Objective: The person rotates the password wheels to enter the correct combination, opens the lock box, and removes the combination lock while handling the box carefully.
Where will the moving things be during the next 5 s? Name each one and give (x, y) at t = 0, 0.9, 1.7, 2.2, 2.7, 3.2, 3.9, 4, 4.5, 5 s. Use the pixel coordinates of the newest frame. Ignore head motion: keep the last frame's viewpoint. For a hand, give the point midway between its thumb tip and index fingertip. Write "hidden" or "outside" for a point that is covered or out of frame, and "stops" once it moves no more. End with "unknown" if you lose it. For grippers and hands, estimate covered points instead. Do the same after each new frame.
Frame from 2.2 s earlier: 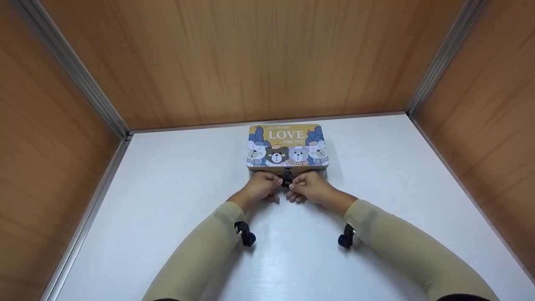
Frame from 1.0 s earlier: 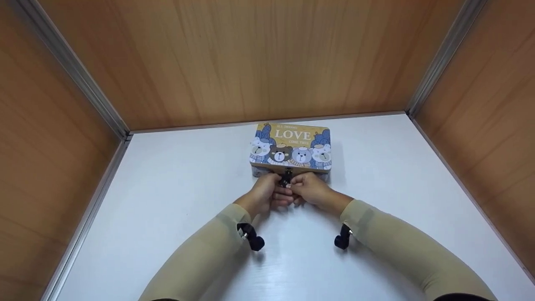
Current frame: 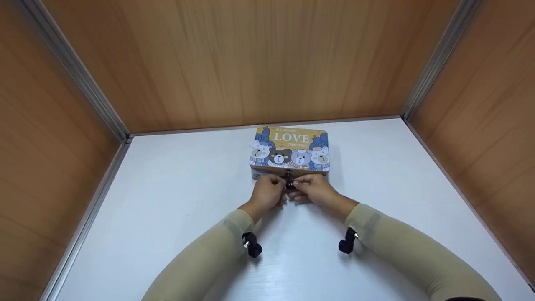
left hand: (282, 185) (283, 189) (277, 184) (277, 184) (279, 177) (276, 179) (276, 182) (276, 181) (279, 185) (274, 195)

